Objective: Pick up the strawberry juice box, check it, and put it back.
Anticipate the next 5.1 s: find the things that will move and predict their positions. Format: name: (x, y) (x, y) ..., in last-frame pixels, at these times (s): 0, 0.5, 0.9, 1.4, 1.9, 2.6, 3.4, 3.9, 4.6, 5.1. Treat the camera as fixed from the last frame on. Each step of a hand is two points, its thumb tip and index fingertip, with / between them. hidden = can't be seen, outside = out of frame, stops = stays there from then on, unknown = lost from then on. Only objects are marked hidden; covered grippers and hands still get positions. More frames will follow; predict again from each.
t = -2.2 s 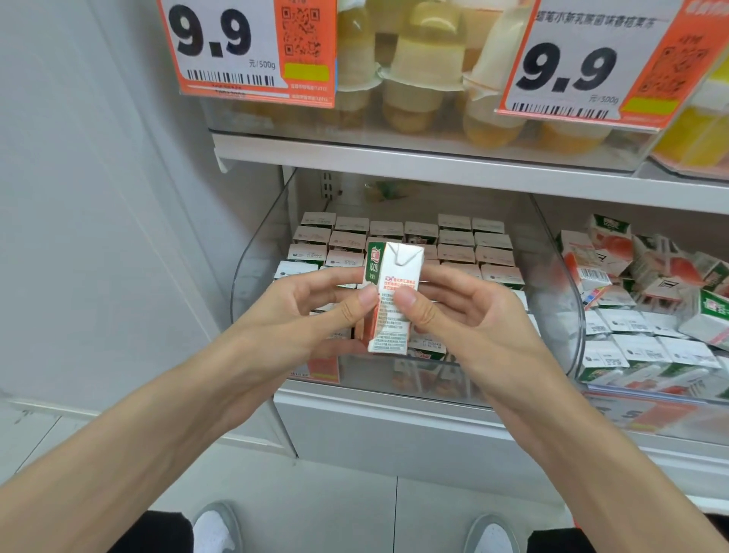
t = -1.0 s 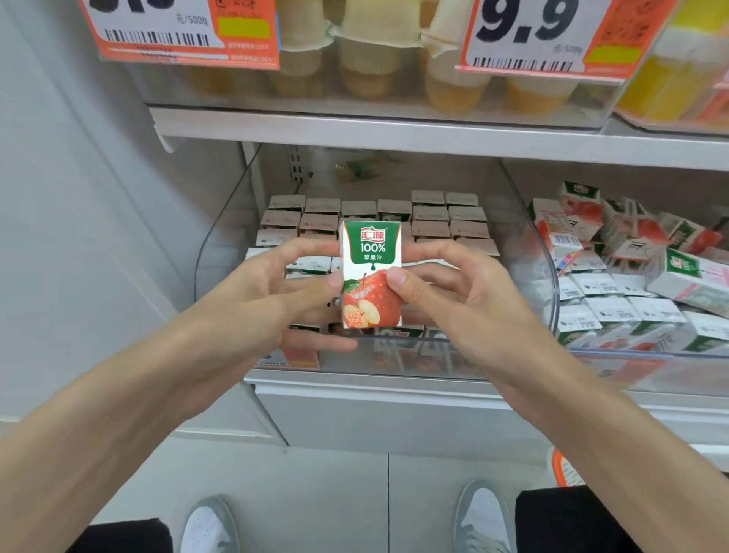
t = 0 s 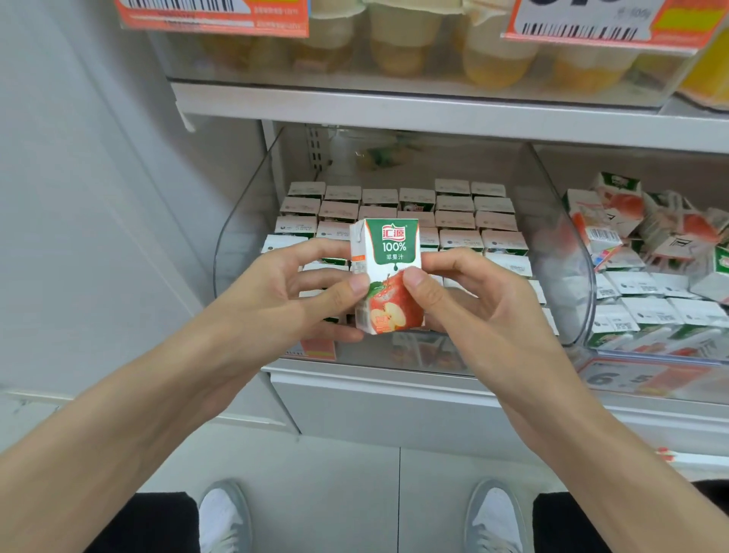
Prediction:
small juice carton with red fruit print: (387, 275) (383, 271) (387, 266) (388, 275) (378, 273) (373, 264) (407, 283) (380, 250) (385, 260) (390, 253)
left hand: (365, 283)/(373, 255) (372, 276)/(378, 234) (373, 318)/(395, 239) (390, 305)/(389, 231) (373, 311)/(377, 229) (373, 287)/(365, 255) (403, 304)/(403, 225) (402, 298)/(388, 229) (383, 296)/(376, 209) (361, 259)/(343, 183)
right hand: (407, 279)/(402, 277) (384, 315)/(391, 254) (384, 319)/(406, 254) (382, 317)/(400, 255) (401, 294)/(392, 245) (375, 317)/(383, 235) (424, 216)/(396, 262) (414, 254)/(400, 248) (417, 237)/(383, 261) (407, 271)/(389, 270)

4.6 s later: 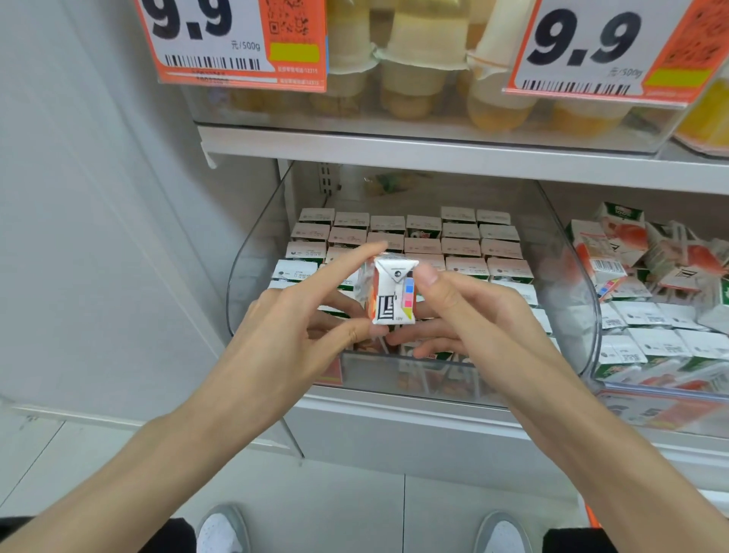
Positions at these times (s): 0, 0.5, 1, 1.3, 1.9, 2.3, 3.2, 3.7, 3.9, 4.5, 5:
small juice carton with red fruit print: (393, 291) (397, 284) (385, 290) (392, 286) (383, 279) (395, 281) (391, 287) (383, 284) (376, 283) (376, 327) (376, 339)
left hand: (390, 325)/(384, 241) (369, 289)/(353, 215) (353, 287)/(373, 265) (369, 300)/(374, 256) (375, 300)/(365, 256) (385, 333)/(381, 255) (359, 294)/(364, 251) (391, 327)/(390, 254) (397, 332)/(377, 267) (349, 336)/(378, 279) (368, 357)/(377, 318)
right hand: (424, 271)/(391, 290) (414, 300)/(397, 299) (401, 311)/(383, 274) (410, 300)/(407, 262) (373, 323)/(381, 253) (384, 329)/(383, 257) (409, 285)/(408, 257) (379, 307)/(378, 254) (376, 299)/(377, 252) (384, 340)/(370, 295) (398, 342)/(386, 317)

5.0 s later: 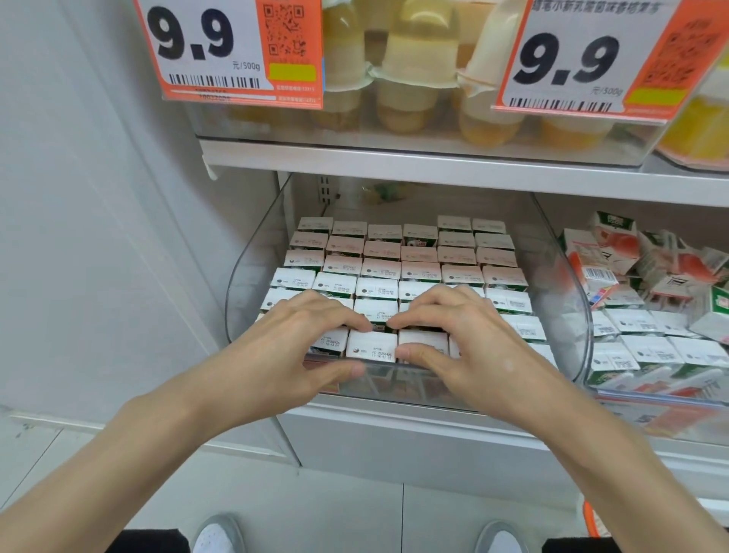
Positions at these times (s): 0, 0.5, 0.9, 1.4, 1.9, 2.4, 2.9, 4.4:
small juice carton with red fruit print: (423, 343) (428, 347) (439, 330) (429, 317) (399, 303) (388, 297) (381, 289) (372, 295)
left hand: (364, 364)/(374, 326) (368, 381)/(373, 330) (370, 378)/(371, 333) (386, 319)/(408, 302) (371, 306)/(394, 285) (354, 303)/(377, 283) (357, 296)/(375, 271) (362, 310)/(361, 272)
right hand: (394, 350)/(383, 325) (421, 359)/(423, 327) (428, 320)/(420, 280) (447, 266)/(441, 251) (431, 286)/(426, 275) (422, 297)/(414, 284) (409, 297)/(404, 273) (397, 308)/(395, 281)

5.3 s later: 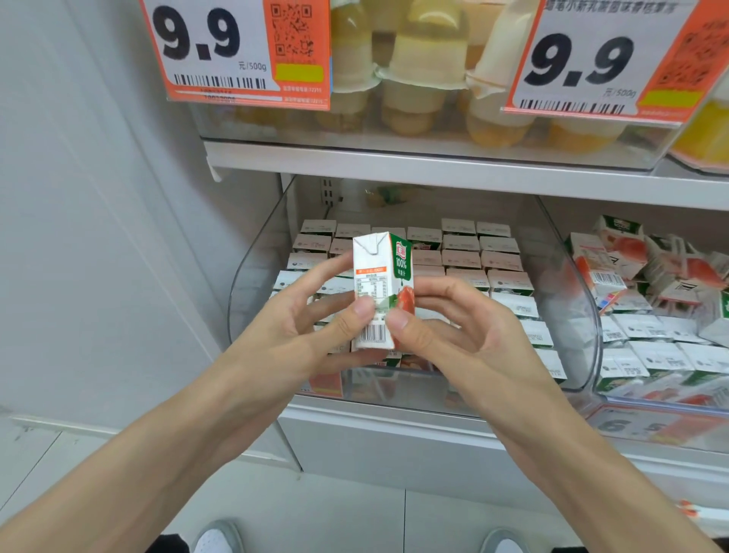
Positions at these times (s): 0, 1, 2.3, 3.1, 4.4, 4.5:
left hand: (370, 307)/(377, 259) (369, 309)/(379, 282) (374, 315)/(371, 269) (372, 305)/(379, 278) (367, 319)/(369, 275) (369, 319)/(368, 270)
right hand: (400, 319)/(400, 292) (399, 321)/(397, 277) (414, 311)/(402, 269) (408, 302)/(393, 274) (416, 306)/(408, 275) (414, 307)/(409, 273)

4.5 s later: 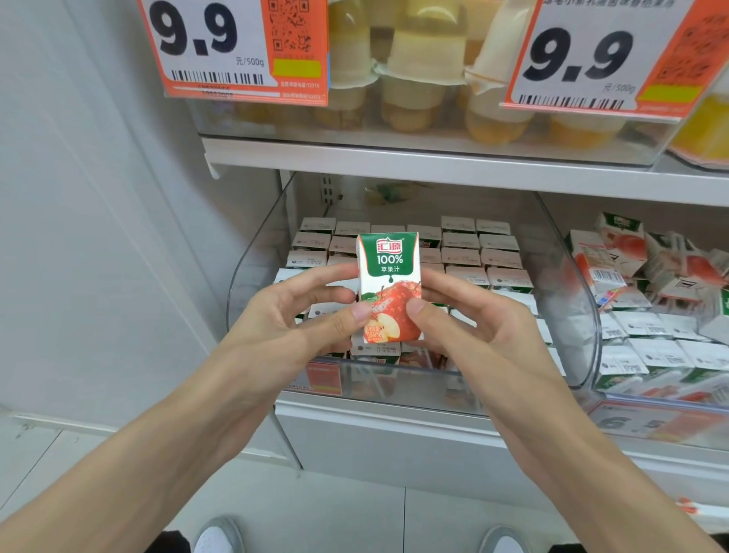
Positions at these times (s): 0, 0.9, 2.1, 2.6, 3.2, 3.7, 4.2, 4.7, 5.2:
small juice carton with red fruit print: (390, 287) (405, 303) (387, 281) (386, 276) (398, 301) (380, 289) (400, 316) (399, 295) (422, 291)
left hand: (368, 316)/(367, 267) (383, 324)/(381, 265) (374, 303)/(351, 234) (360, 279)/(350, 238) (391, 304)/(369, 228) (377, 331)/(371, 274) (364, 339)/(392, 303) (387, 317)/(394, 263) (442, 335)/(420, 261)
right hand: (413, 304)/(408, 270) (395, 324)/(410, 277) (419, 287)/(404, 273) (411, 297)/(404, 253) (426, 300)/(426, 260) (403, 323)/(403, 274) (418, 288)/(410, 286) (407, 330)/(413, 266) (430, 312)/(444, 281)

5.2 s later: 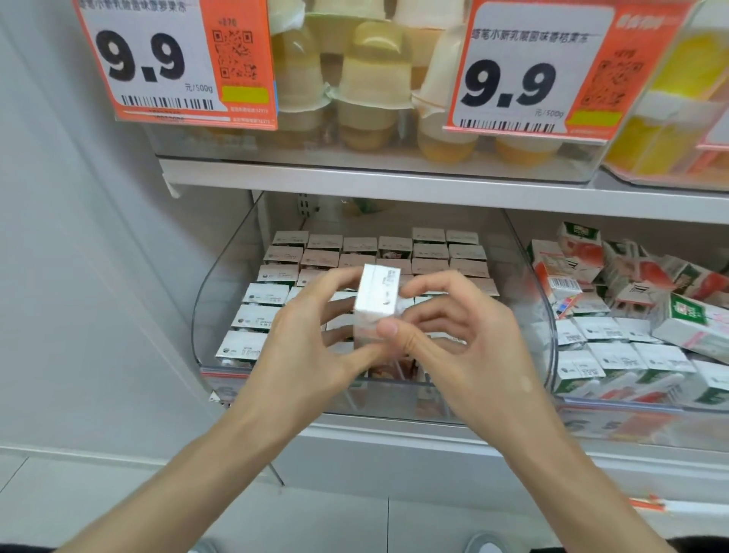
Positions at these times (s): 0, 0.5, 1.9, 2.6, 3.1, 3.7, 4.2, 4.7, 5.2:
small juice carton with red fruit print: (377, 306) (391, 325) (332, 371) stops
small juice carton with red fruit print: hidden (436, 365) (449, 363) (427, 317) (365, 324) (363, 307) (349, 312) (348, 313) (343, 308)
left hand: (404, 347)/(383, 274) (375, 342)/(388, 290) (444, 380)/(437, 339) (404, 307)/(400, 275) (344, 286)/(353, 272) (338, 297)/(348, 258) (325, 308)/(341, 290) (339, 313)/(349, 313) (337, 313)/(345, 301)
right hand: (386, 325)/(403, 294) (413, 315)/(397, 271) (441, 375)/(449, 343) (446, 324)/(455, 275) (389, 335)/(393, 294) (392, 318)/(391, 297) (347, 364)/(364, 301) (353, 352)/(358, 306) (363, 345)/(366, 306)

